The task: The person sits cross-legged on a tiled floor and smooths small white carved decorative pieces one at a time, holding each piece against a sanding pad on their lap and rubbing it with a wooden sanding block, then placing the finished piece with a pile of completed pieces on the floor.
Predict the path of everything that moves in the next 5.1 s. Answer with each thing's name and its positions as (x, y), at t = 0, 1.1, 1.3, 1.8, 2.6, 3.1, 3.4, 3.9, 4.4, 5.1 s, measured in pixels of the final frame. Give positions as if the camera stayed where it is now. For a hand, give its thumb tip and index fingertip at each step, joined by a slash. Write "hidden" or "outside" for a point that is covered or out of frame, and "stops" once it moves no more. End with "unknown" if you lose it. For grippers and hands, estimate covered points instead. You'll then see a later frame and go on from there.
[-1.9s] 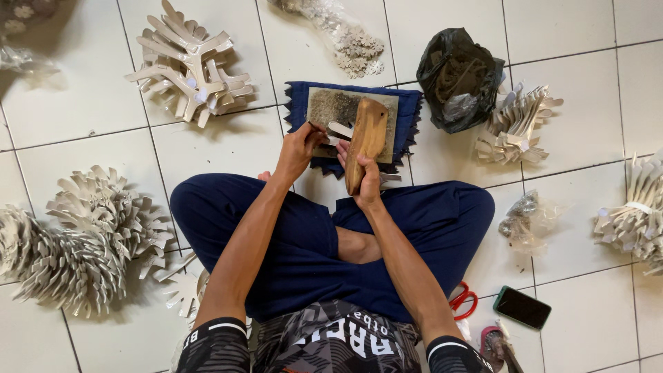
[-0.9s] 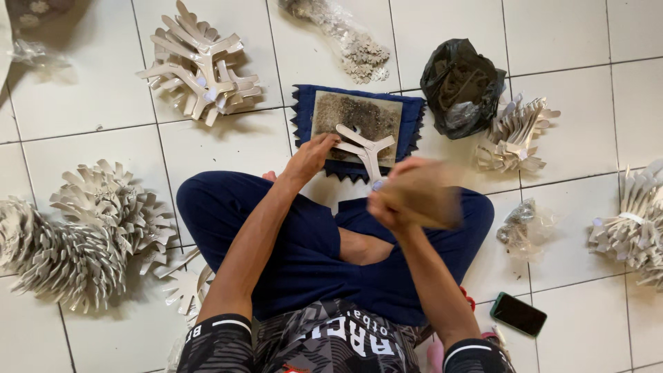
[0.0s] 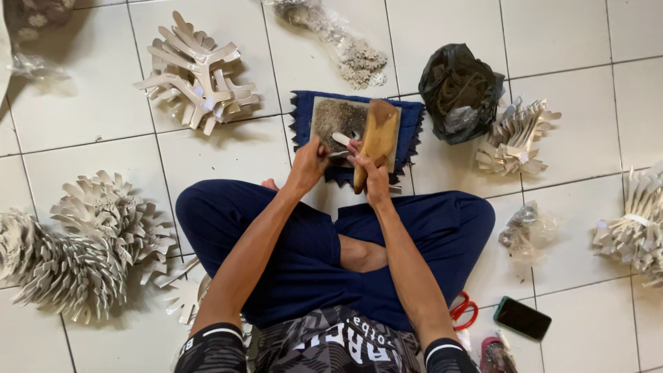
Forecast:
wooden mallet: (377, 140) (364, 132) (366, 133) (366, 133) (437, 125) (404, 139) (413, 140) (416, 151) stops
thin metal punch: (336, 154) (320, 109) (321, 115) (322, 118) (331, 125) (297, 106) (293, 107) (285, 109) (260, 102) (219, 91)
white branched cutout piece: (350, 144) (341, 134) (341, 135) (341, 137) (359, 152) (360, 152) (359, 150) (348, 135) (200, 70) (195, 71)
left hand: (330, 157)/(320, 151) (324, 118)/(326, 113) (323, 120)/(328, 118) (319, 126)/(327, 123) (324, 133)/(335, 125) (304, 114)/(308, 121) (317, 140)/(305, 140) (301, 124)/(292, 125) (197, 97)/(199, 97) (236, 98)/(235, 113)
right hand: (360, 157)/(358, 141) (352, 149)/(347, 134) (351, 150)/(347, 134) (352, 150)/(347, 135) (379, 158)/(401, 127) (386, 165)/(417, 153) (396, 160)/(428, 152) (342, 162)/(356, 147) (216, 101)/(225, 73) (370, 170)/(379, 159)

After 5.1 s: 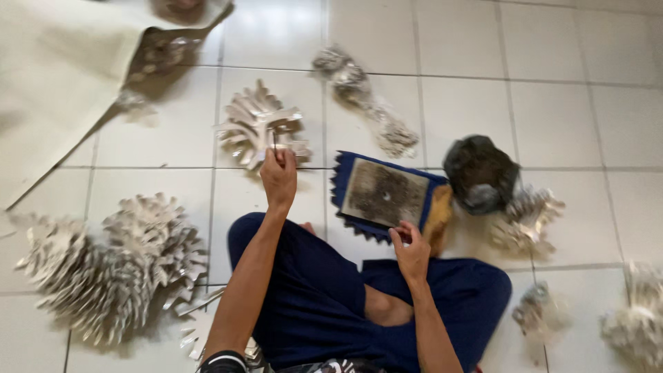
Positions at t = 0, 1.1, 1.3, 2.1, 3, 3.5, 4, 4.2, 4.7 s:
thin metal punch: (275, 142) (464, 236) (459, 236) (362, 176) (351, 192) (362, 179) (320, 165) (302, 160) hidden
white branched cutout piece: hidden (507, 209) (512, 206) (392, 222) (384, 211) (382, 211) (381, 211) (379, 211) (385, 204)
left hand: (288, 150)/(283, 161) (469, 242)/(461, 244) (464, 242)/(458, 244) (373, 196)/(355, 196) (361, 203)/(349, 200) (362, 189)/(355, 187) (355, 180)/(349, 175) (320, 165)/(311, 176) (357, 194)/(347, 195)
right hand: (391, 229)/(400, 221) (505, 211)/(517, 212) (508, 214)/(514, 210) (411, 243)/(407, 232) (378, 208)/(386, 194) (374, 210)/(378, 197) (373, 211)/(378, 198) (373, 211)/(378, 199) (381, 205)/(383, 192)

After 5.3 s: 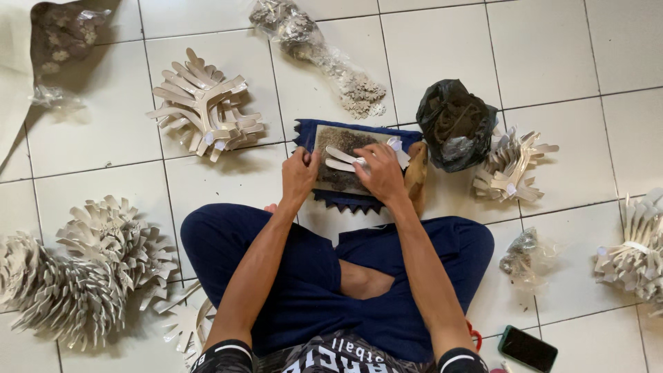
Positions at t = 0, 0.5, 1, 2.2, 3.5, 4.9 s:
wooden mallet: (416, 174) (409, 183) (414, 193) (364, 171) (378, 178) (370, 169)
left hand: (317, 152)/(307, 163) (324, 158)/(322, 151) (327, 160)/(325, 147) (325, 149)/(329, 145) (330, 152)/(332, 149) (313, 144)/(315, 143)
right hand: (357, 165)/(359, 153) (396, 187)/(419, 182) (417, 194)/(399, 183) (355, 183)/(348, 162) (369, 190)/(363, 171) (355, 180)/(347, 169)

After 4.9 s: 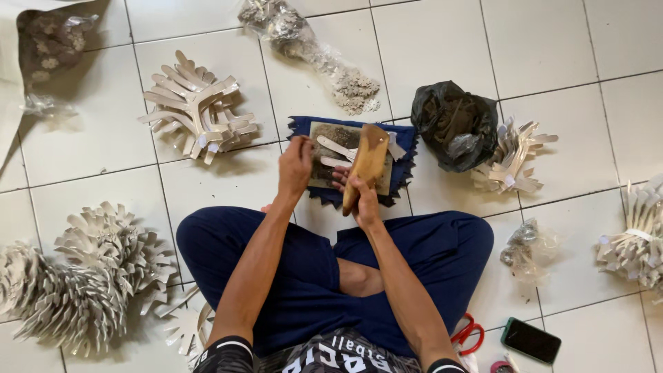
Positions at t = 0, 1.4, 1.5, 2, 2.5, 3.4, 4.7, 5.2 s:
wooden mallet: (366, 166) (367, 167) (367, 167) (380, 165) (478, 177) (319, 219) stops
thin metal punch: (309, 142) (318, 149) (318, 149) (325, 154) (325, 152) (266, 141) (169, 137) (177, 126)
white branched cutout piece: (350, 155) (351, 155) (351, 155) (353, 154) (357, 154) (359, 154) (203, 107) (203, 98)
left hand: (309, 142)/(310, 141) (323, 156)/(324, 155) (323, 156)/(325, 155) (325, 159)/(327, 156) (328, 158)/(327, 154) (274, 148)/(284, 156) (188, 127)/(191, 135) (200, 118)/(193, 128)
right hand: (352, 177)/(344, 167) (354, 177)/(345, 164) (353, 177)/(345, 165) (360, 181)/(365, 160) (405, 207)/(442, 153) (338, 237)/(335, 206) (235, 118)/(250, 114) (315, 151)/(321, 143)

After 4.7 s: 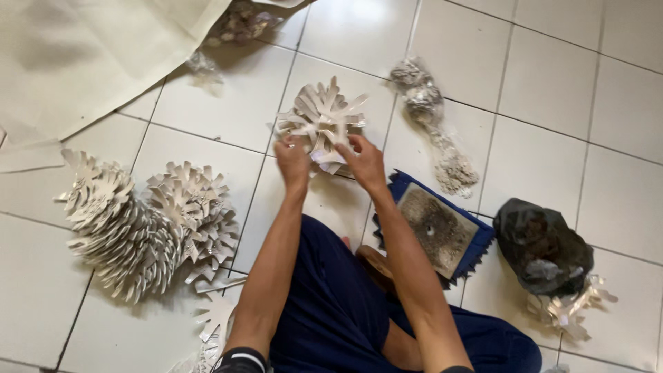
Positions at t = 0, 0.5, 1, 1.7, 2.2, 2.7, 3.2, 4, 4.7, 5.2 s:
thin metal punch: (275, 133) (287, 127) hidden hidden (475, 286) (487, 302) hidden hidden hidden hidden
white branched cutout piece: (567, 306) (567, 306) (567, 306) (567, 306) (580, 289) (575, 290) (579, 300) (411, 246) (430, 247) (429, 246)
left hand: (296, 133)/(291, 138) (311, 130)/(297, 135) (299, 226)/(318, 219) (411, 246)/(410, 257) (478, 296)/(475, 309) (487, 312)/(483, 313) (427, 268)/(424, 276) (381, 208)/(366, 206) (383, 219)/(373, 213) (384, 240)/(378, 233)
right hand: (340, 145)/(351, 147) (390, 205)/(396, 199) (402, 259)/(402, 255) (454, 300)/(454, 293) (537, 292)/(547, 299) (544, 291)/(555, 298) (563, 300)/(566, 309) (419, 258)/(424, 247) (436, 253)/(443, 248) (420, 253)/(432, 252)

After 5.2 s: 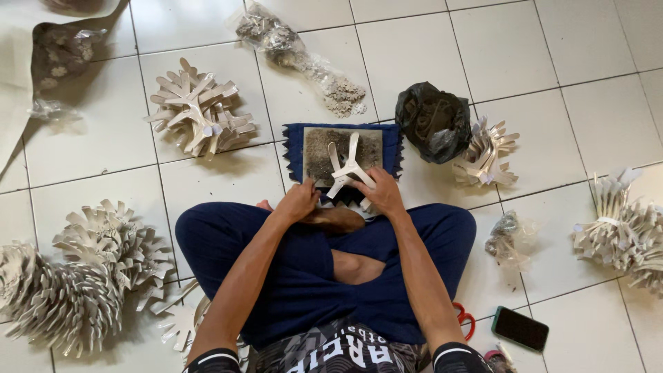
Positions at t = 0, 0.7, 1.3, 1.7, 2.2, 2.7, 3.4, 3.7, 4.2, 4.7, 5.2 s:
wooden mallet: (334, 219) (334, 219) (334, 219) (334, 219) (334, 219) (334, 219) (334, 219) (334, 219) (334, 219) (315, 220) (389, 181)
thin metal punch: hidden hidden hidden (319, 152) (313, 159) (307, 165) (311, 167) (297, 164) (274, 158) (287, 161) (320, 145)
white branched cutout piece: (349, 170) (346, 179) (343, 180) (353, 186) (348, 184) (348, 181) (355, 177) (353, 178) (348, 174) (357, 177) (359, 178)
left hand: (321, 188)/(313, 185) (314, 181)/(304, 180) (308, 171)/(298, 173) (333, 157)/(320, 155) (322, 169)/(314, 172) (325, 166)/(310, 174) (329, 169)/(313, 179) (308, 170)/(298, 172) (286, 160)/(294, 164) (297, 167)/(295, 176) (333, 163)/(321, 152)
right hand: (353, 181)/(363, 175) (361, 193)/(365, 186) (349, 197)/(357, 186) (376, 177)/(379, 176) (370, 167)/(366, 158) (360, 181)/(356, 172) (348, 180)/(356, 164) (344, 188)/(346, 172) (338, 183)/(341, 171) (327, 234)/(322, 203) (376, 180)/(375, 177)

